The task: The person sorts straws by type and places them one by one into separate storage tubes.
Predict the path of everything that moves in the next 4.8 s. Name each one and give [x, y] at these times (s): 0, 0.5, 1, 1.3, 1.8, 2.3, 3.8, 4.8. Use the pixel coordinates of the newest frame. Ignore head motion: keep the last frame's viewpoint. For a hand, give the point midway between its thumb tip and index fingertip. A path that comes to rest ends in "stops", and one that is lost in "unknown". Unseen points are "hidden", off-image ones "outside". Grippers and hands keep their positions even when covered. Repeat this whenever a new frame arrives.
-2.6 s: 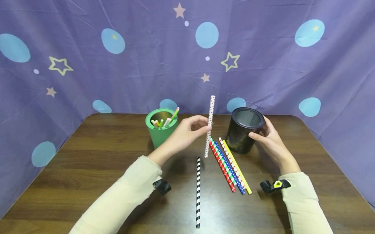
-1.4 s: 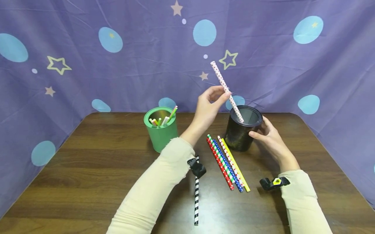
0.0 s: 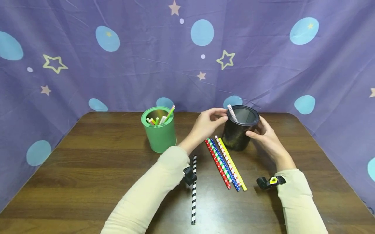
black and white striped straw: [194, 190] [194, 190] [194, 190] [194, 190] [195, 188] [186, 186] [193, 153] [213, 98]
left hand: [223, 115] [210, 139] [198, 159] [194, 164] [192, 167] [190, 169] [194, 134] [200, 89]

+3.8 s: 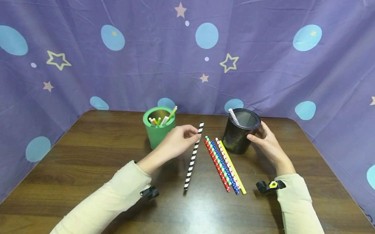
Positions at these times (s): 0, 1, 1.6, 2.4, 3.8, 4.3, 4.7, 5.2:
black and white striped straw: [194, 155] [216, 100] [230, 110] [235, 121] [229, 119] stops
red straw with white spots: [217, 165] [217, 165] [217, 165] [217, 165] [217, 165] [217, 166] [215, 166] [194, 167]
left hand: [196, 135] [204, 91] [218, 99] [230, 111] [202, 141] [205, 147] [203, 150] [200, 152]

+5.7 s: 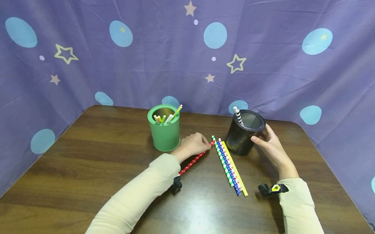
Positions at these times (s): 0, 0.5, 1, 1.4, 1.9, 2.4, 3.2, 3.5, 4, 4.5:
red straw with white spots: [194, 161] [204, 154] [217, 136] [230, 117] [235, 103] [239, 118] stops
left hand: [205, 147] [210, 132] [216, 115] [221, 99] [226, 91] [230, 107] [225, 119] [219, 126] [212, 132] [210, 137]

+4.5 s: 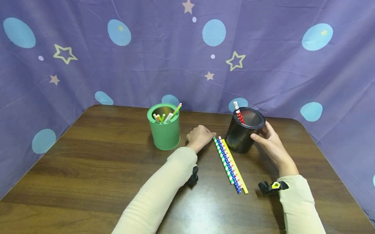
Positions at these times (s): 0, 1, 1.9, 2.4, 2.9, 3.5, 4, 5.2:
green and white striped straw: [223, 160] [204, 157] [214, 146] [225, 130] [237, 112] [240, 108] [241, 116] [251, 122]
left hand: [210, 135] [208, 138] [216, 117] [219, 103] [222, 88] [226, 90] [228, 99] [220, 137]

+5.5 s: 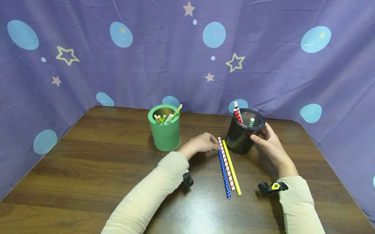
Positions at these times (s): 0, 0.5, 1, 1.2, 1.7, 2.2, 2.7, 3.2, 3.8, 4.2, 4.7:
blue straw with white dots: [224, 170] [226, 170] [221, 170] [215, 171] [201, 163] [206, 154] [213, 147] [221, 131] [226, 104] [229, 99] [235, 114]
left hand: [216, 147] [217, 151] [214, 152] [213, 153] [210, 149] [212, 135] [217, 126] [220, 111] [218, 89] [218, 91] [223, 102]

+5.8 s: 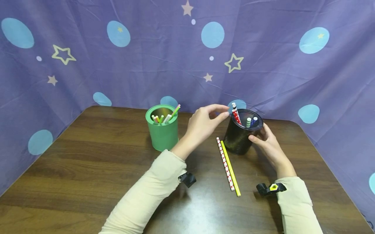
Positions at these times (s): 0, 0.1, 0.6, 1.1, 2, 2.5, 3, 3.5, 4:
white straw with red hearts: [225, 163] [225, 163] [225, 163] [225, 163] [226, 164] [222, 164] [209, 161] [207, 157] [207, 150]
left hand: [225, 110] [223, 112] [218, 124] [215, 141] [216, 147] [214, 147] [213, 149] [212, 144] [213, 130]

